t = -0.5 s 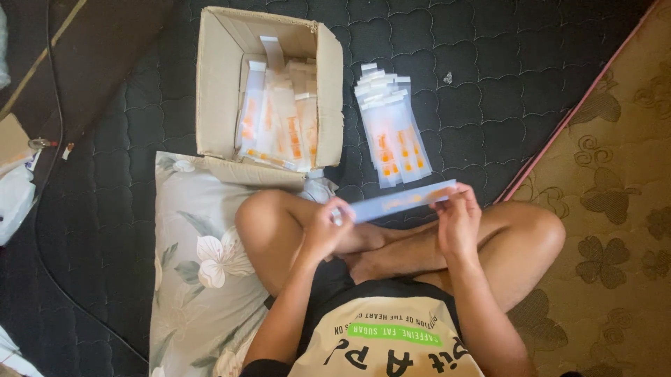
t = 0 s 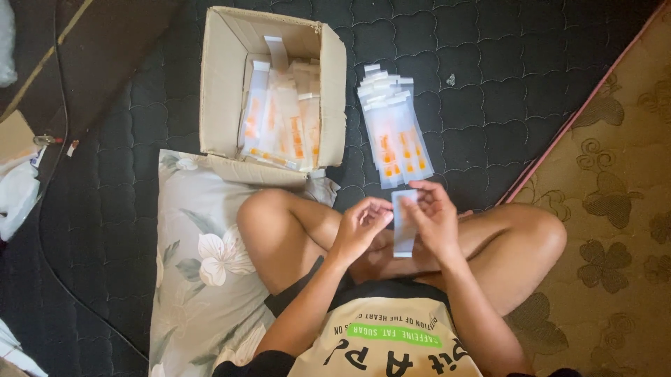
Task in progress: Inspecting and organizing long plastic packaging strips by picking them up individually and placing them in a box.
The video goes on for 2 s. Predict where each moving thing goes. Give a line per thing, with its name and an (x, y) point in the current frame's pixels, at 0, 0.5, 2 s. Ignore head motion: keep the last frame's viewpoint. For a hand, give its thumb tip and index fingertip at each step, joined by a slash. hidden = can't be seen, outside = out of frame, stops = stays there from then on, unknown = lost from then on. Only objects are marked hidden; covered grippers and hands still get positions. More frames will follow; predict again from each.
long translucent plastic packaging strip with orange print: (405, 213) (391, 211) (382, 207)
left hand: (392, 217)/(391, 205) (377, 176)/(377, 173) (375, 159)/(374, 154)
right hand: (407, 200)/(413, 184) (391, 217)/(397, 202) (382, 247)/(379, 236)

